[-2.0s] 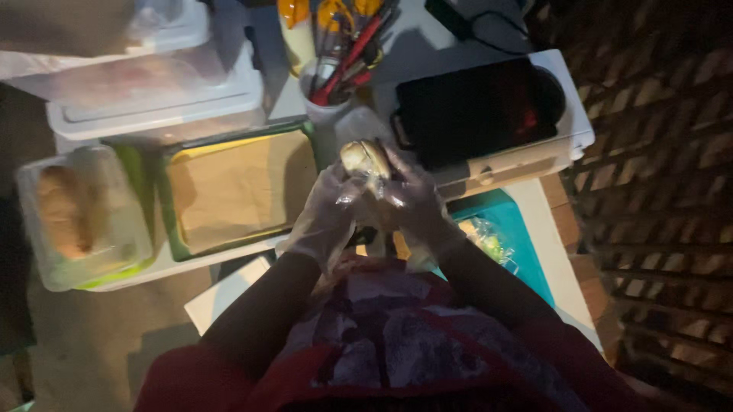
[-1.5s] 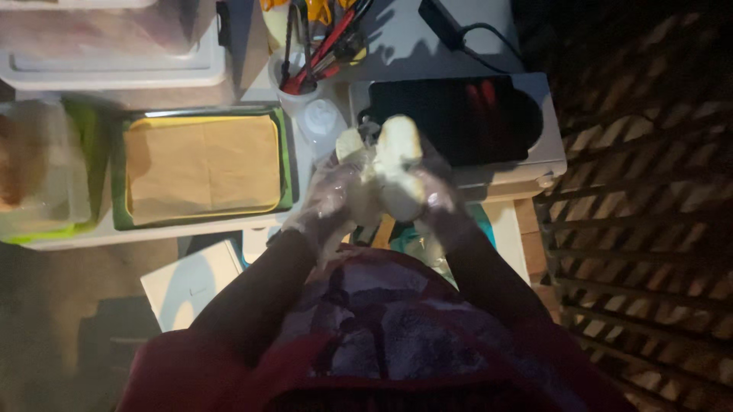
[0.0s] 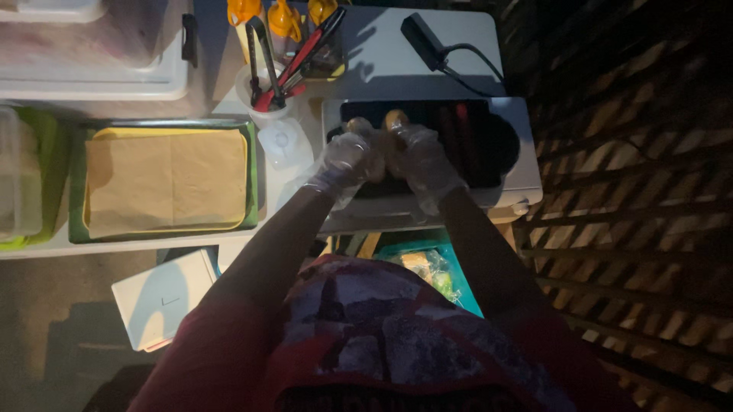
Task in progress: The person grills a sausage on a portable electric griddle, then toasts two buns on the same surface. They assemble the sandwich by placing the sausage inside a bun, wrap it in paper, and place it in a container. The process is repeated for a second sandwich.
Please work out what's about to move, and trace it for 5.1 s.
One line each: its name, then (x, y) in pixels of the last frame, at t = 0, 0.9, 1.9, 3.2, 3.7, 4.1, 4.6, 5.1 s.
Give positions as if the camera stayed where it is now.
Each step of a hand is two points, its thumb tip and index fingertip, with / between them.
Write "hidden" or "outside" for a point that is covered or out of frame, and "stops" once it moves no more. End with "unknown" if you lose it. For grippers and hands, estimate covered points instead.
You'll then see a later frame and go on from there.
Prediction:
split hot dog bun: (379, 142) (385, 146) (389, 163) (383, 152) (384, 148) (382, 142) (394, 131) (398, 132)
left hand: (379, 155)/(375, 150) (376, 155)/(360, 133) (382, 164)/(376, 155) (375, 173)/(366, 168) (373, 178)/(369, 168) (377, 174)/(377, 163) (395, 173)/(385, 124) (396, 142)/(387, 116)
right hand: (387, 146)/(389, 140) (397, 153)/(400, 139) (402, 155)/(400, 151) (395, 170)/(402, 169) (398, 174)/(392, 167) (391, 158)/(383, 157) (421, 122)/(410, 104) (421, 116)/(415, 101)

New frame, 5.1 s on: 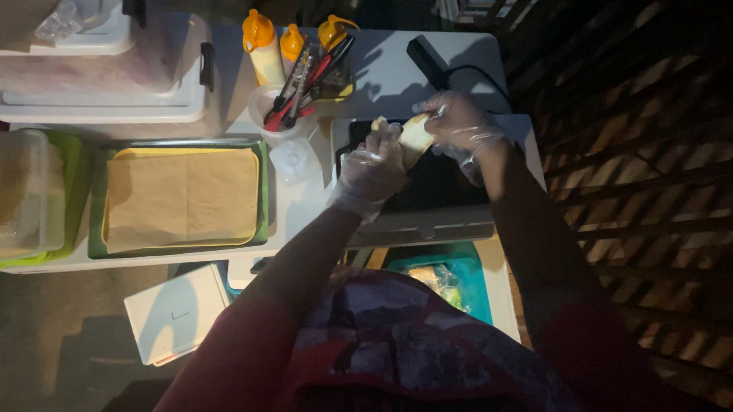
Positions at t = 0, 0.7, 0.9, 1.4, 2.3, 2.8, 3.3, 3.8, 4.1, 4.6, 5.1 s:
split hot dog bun: (402, 140) (395, 173) (393, 167) (386, 165) (386, 164) (386, 163) (387, 156) (395, 149) (401, 153) (390, 159) (352, 186)
left hand: (400, 150)/(392, 124) (382, 139)/(380, 132) (374, 130)/(370, 119) (374, 166)/(365, 154) (361, 172)/(360, 172) (361, 171)/(358, 174) (362, 171)/(359, 169) (407, 175)/(410, 144) (400, 166)/(399, 155) (386, 165)/(381, 161) (347, 182)/(336, 176)
right hand: (425, 124)/(419, 110) (418, 132)/(409, 128) (416, 135)/(410, 125) (398, 161)/(398, 159) (399, 153)/(405, 144) (391, 161)/(397, 138) (412, 159)/(419, 139) (419, 152)/(431, 137) (414, 153)/(427, 142) (394, 160)/(402, 137) (365, 194)/(365, 160)

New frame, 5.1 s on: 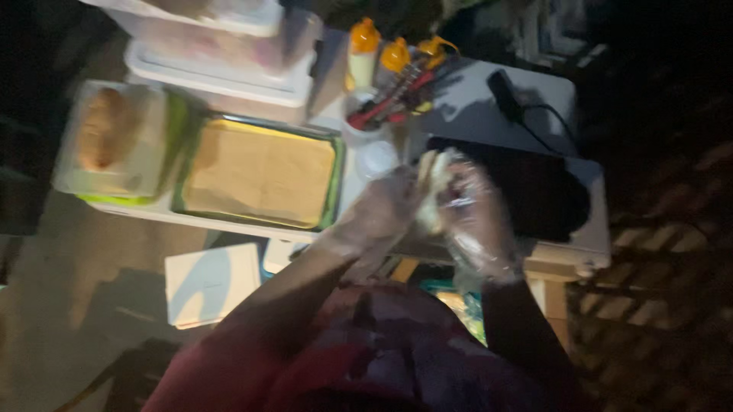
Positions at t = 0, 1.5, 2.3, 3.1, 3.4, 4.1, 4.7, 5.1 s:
split hot dog bun: (433, 189) (328, 179) (318, 173) stops
split hot dog bun: (101, 128) (114, 113) (411, 169) (478, 215) (511, 171) (482, 181) (478, 184) (480, 178)
left hand: (426, 184)/(413, 176) (155, 117)/(143, 132) (396, 204)/(400, 149) (435, 217)/(432, 199) (465, 165)/(471, 151) (456, 184)/(451, 173) (451, 185)/(462, 155) (458, 185)/(473, 148)
right hand: (439, 200)/(448, 167) (358, 184)/(364, 169) (409, 195)/(413, 160) (469, 215)/(458, 208) (508, 185)/(506, 157) (489, 186)/(490, 168) (473, 193)/(481, 149) (476, 190)/(488, 143)

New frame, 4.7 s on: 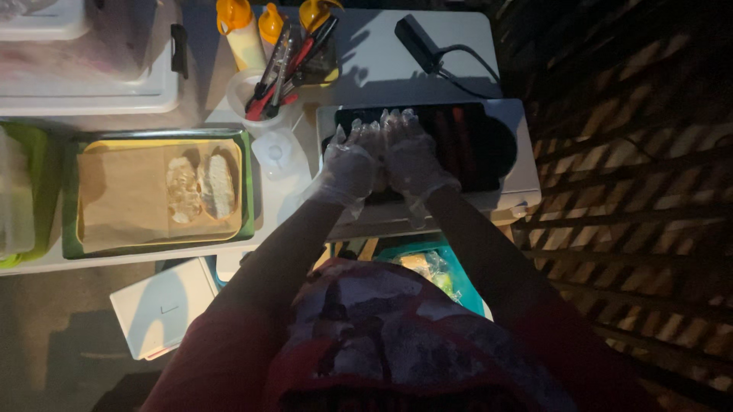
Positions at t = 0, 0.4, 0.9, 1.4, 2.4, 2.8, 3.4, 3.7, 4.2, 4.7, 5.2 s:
left hand: (369, 164)/(373, 133) (373, 163)/(378, 123) (369, 169)/(364, 137) (366, 162)/(361, 160) (390, 168)/(383, 136) (376, 176)/(382, 148) (378, 170)/(380, 138) (375, 170)/(378, 134) (358, 153)/(352, 151) (373, 153)/(358, 139) (370, 181)/(363, 160)
right hand: (392, 167)/(388, 123) (395, 164)/(393, 116) (396, 163)/(393, 120) (402, 158)/(399, 129) (395, 154)/(395, 116) (399, 186)/(400, 167) (409, 171)/(405, 141) (406, 165)/(395, 132) (406, 141)/(404, 115) (395, 137)/(389, 118) (401, 180)/(394, 163)

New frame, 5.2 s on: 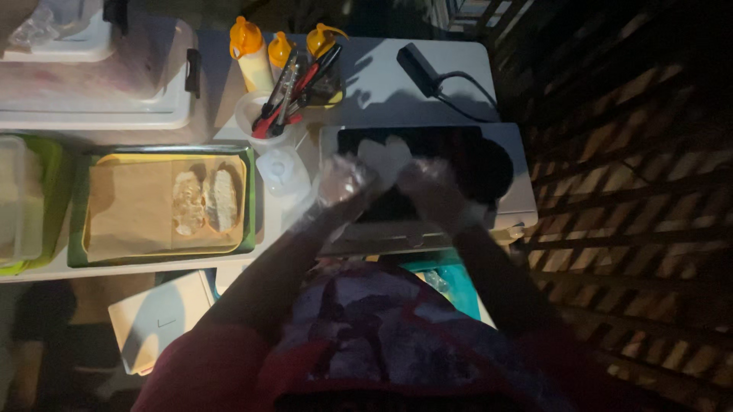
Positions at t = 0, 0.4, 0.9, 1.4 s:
left hand: (373, 188)/(367, 167) (364, 185)/(355, 173) (365, 154)/(361, 139) (380, 167)/(376, 135)
right hand: (404, 188)/(397, 171) (415, 185)/(412, 177) (405, 125)/(392, 137) (399, 169)/(401, 149)

